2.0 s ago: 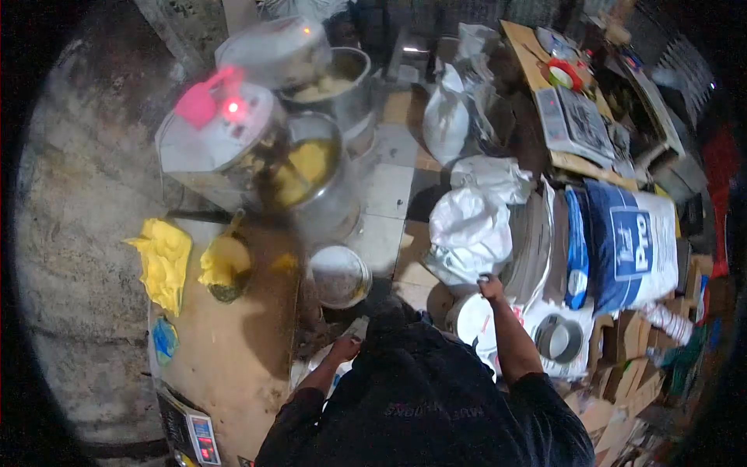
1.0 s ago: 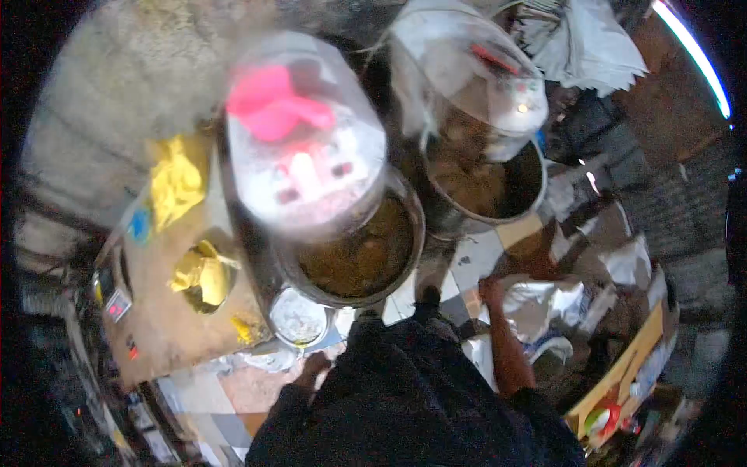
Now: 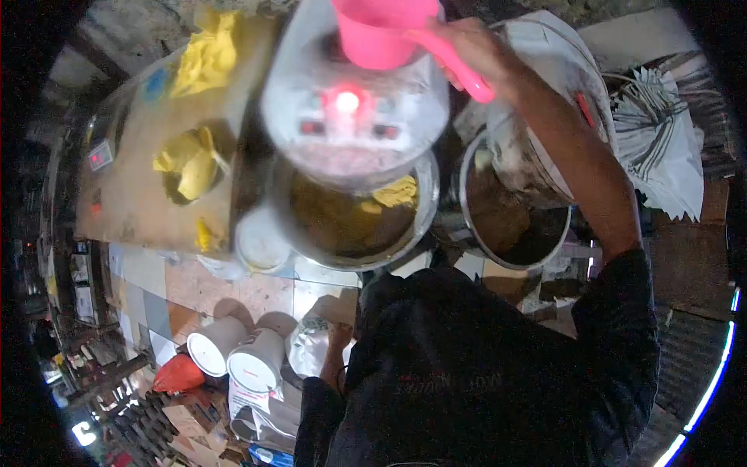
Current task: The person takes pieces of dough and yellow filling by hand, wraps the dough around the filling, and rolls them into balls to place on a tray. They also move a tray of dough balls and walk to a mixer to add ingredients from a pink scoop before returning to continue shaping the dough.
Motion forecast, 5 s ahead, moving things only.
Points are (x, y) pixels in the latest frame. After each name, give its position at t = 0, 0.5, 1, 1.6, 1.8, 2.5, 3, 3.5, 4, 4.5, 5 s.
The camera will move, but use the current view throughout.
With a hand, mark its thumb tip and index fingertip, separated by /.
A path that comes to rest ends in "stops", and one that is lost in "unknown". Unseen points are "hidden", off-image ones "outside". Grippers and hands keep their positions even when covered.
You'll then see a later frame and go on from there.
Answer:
pink plastic scoop: (388, 28) (536, 195) (524, 245) (514, 249) (514, 249) (506, 251) (507, 251) (509, 251) (509, 251) (510, 251) (501, 252)
left hand: (350, 321)/(348, 320) (401, 325)/(398, 320) (395, 323)/(392, 320) (396, 324)/(393, 326) (397, 326)/(394, 328) (400, 326)/(399, 328) stops
right hand: (432, 22)/(428, 50) (573, 216)/(563, 221) (549, 256)/(540, 261) (540, 257)/(529, 265) (540, 257)/(531, 265) (533, 257)/(526, 267) (535, 258)/(526, 267) (537, 256)/(527, 266) (538, 253)/(528, 264) (540, 253)/(526, 259) (532, 255)/(524, 266)

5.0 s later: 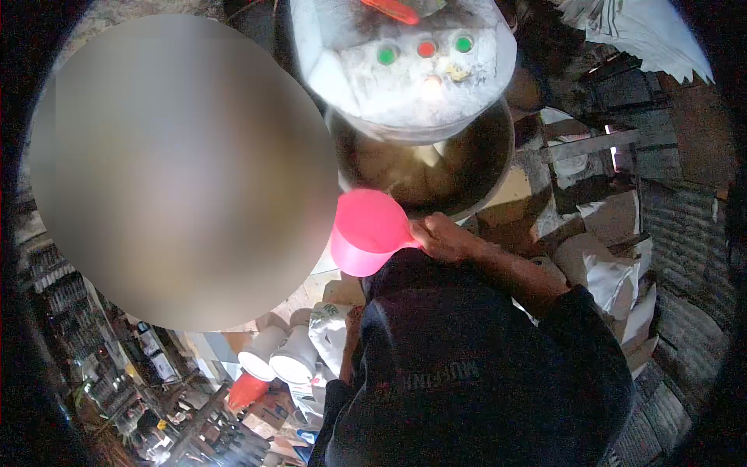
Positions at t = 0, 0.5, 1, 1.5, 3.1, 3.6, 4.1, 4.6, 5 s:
pink plastic scoop: (369, 232) (362, 230) (216, 215) (119, 168) hidden hidden hidden hidden hidden
left hand: (366, 304)/(364, 306) (364, 305)/(361, 307) (346, 329)/(351, 326) (373, 356)/(375, 355) (235, 380)/(240, 379) (206, 367)/(211, 368) (199, 374)/(203, 375) (163, 369)/(167, 370) (143, 397)/(144, 398)
right hand: (410, 224)/(418, 234) (403, 227)/(400, 231) (234, 225)/(254, 219) (111, 155)/(127, 158) (137, 364)/(136, 362) (122, 341)/(122, 338) (133, 372)/(132, 371) (123, 357)/(123, 354) (122, 375)/(122, 375)

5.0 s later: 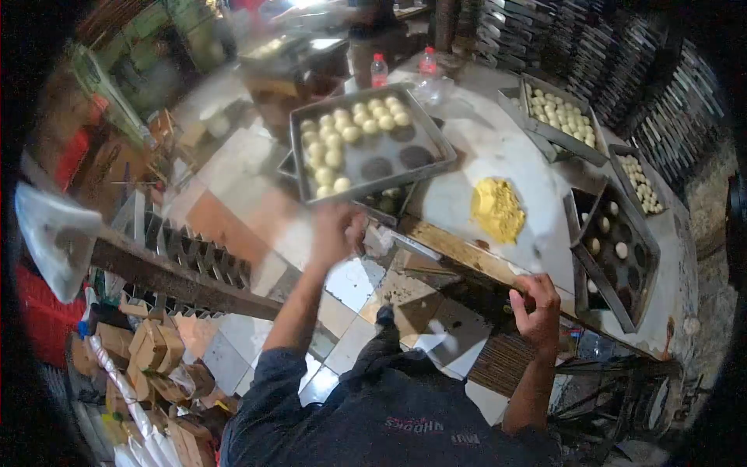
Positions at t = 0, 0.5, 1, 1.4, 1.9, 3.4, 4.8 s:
pale dough ball: (324, 176) (327, 169) (522, 145) (515, 167) (448, 241) (495, 164) (575, 273)
left hand: (361, 222)/(358, 218) (334, 165)/(323, 158) (519, 165)/(508, 136) (509, 175)/(500, 157) (439, 236)/(451, 237) (507, 170)/(492, 148) (616, 263)/(608, 255)
right hand: (516, 291)/(521, 279) (479, 197)/(482, 190) (512, 158)/(513, 144) (515, 166)/(510, 155) (459, 213)/(454, 216) (512, 168)/(520, 157) (627, 260)/(622, 252)

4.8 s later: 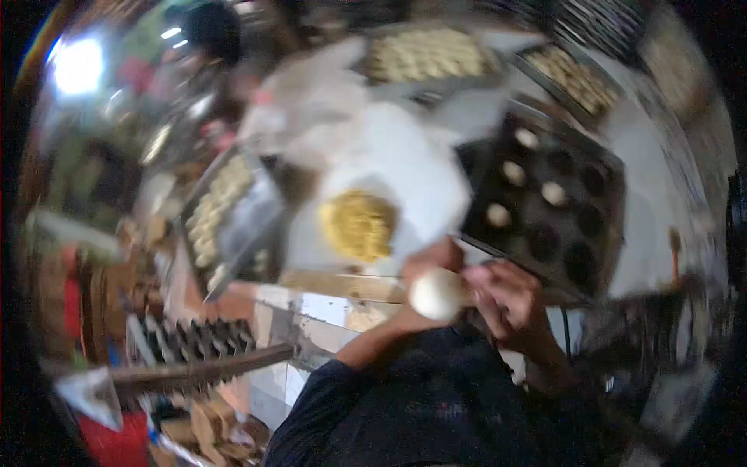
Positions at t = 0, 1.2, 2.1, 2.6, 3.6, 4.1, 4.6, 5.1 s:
pale dough ball: (437, 294) (533, 226) (546, 235) stops
pale dough ball: hidden hidden (399, 244) (303, 318) (328, 226) (304, 215) (233, 365) (245, 383)
left hand: (478, 285)/(459, 277) (227, 229)/(221, 226) (403, 253)/(389, 217) (284, 327)/(298, 315) (327, 214)/(337, 212) (323, 235)/(294, 204) (241, 368)/(217, 355) (230, 401)/(246, 386)
right hand: (481, 289)/(477, 271) (467, 219)/(471, 211) (396, 263)/(398, 225) (291, 305)/(293, 296) (347, 205)/(342, 188) (300, 219)/(308, 205) (229, 376)/(224, 355) (254, 392)/(240, 381)

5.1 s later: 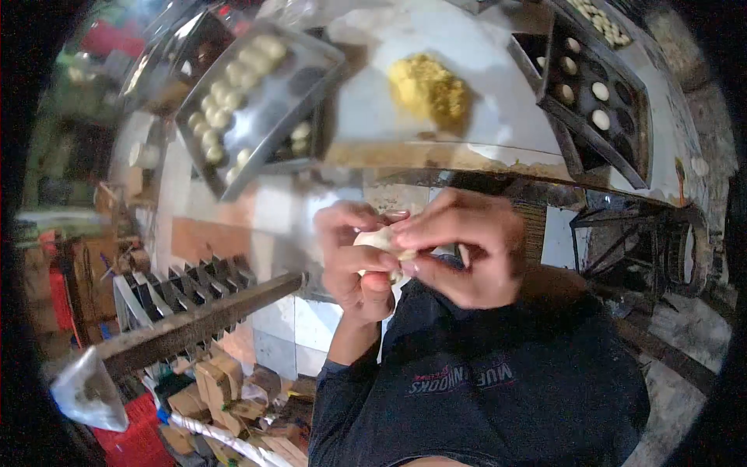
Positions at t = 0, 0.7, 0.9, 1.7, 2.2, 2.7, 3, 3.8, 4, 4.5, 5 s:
pale dough ball: (378, 251) (579, 89) (607, 81) (601, 69) stops
pale dough ball: (233, 100) hidden hidden (238, 99) (322, 62) (514, 95) (471, 140) (400, 109) (407, 87) (426, 48) (337, 147)
pinch of yellow filling: hidden hidden hidden hidden hidden hidden hidden hidden (451, 66) (433, 33) (328, 138)
left hand: (376, 286)/(392, 251) (575, 90)/(570, 94) (604, 104)/(597, 94) (248, 76)/(238, 82) (327, 55)/(309, 45) (540, 80)/(524, 62) (505, 134)/(491, 127) (389, 88)/(393, 80) (405, 66)/(407, 66) (429, 33)/(424, 33) (340, 155)/(331, 113)
right hand: (408, 258)/(397, 231) (605, 77)/(597, 63) (613, 72)/(606, 70) (595, 61)/(594, 56) (515, 49)/(509, 46) (555, 89)/(547, 59) (496, 106)/(485, 103) (437, 76)/(436, 66) (452, 64)/(447, 60) (453, 36)/(449, 28) (364, 122)/(366, 96)

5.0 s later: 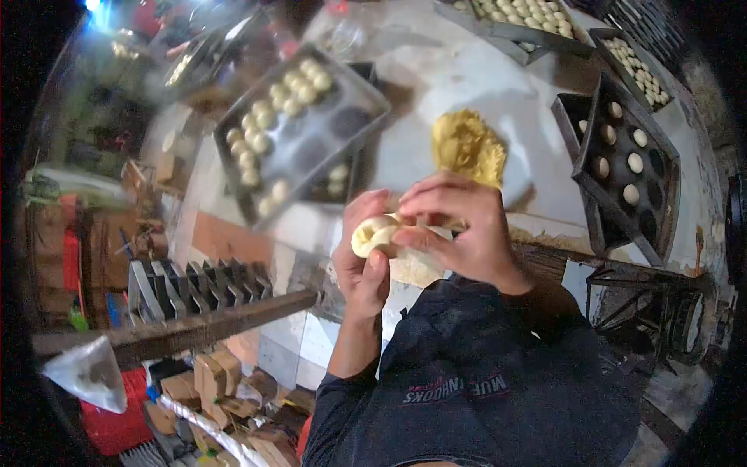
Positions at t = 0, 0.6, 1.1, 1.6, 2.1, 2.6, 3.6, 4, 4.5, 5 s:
pale dough ball: (376, 236) (370, 354) (639, 233) (644, 213) (654, 188) stops
pale dough ball: (250, 177) (250, 177) hidden hidden hidden (246, 180) (585, 191) (459, 247) (418, 227) (428, 143)
left hand: (378, 255)/(373, 198) (352, 374)/(372, 337) (664, 258)/(656, 195) (643, 229)/(643, 220) (608, 205)/(604, 184) (257, 172)/(245, 165) (593, 197)/(581, 167) (474, 250)/(482, 241) (408, 223)/(421, 203) (429, 124)/(425, 117)
right hand: (405, 225)/(410, 198) (397, 353)/(395, 332) (649, 243)/(658, 228) (666, 211)/(666, 199) (648, 183)/(656, 168) (615, 136)/(615, 129) (606, 196)/(605, 167) (483, 223)/(478, 211) (471, 148)/(466, 135) (475, 123)/(470, 115)

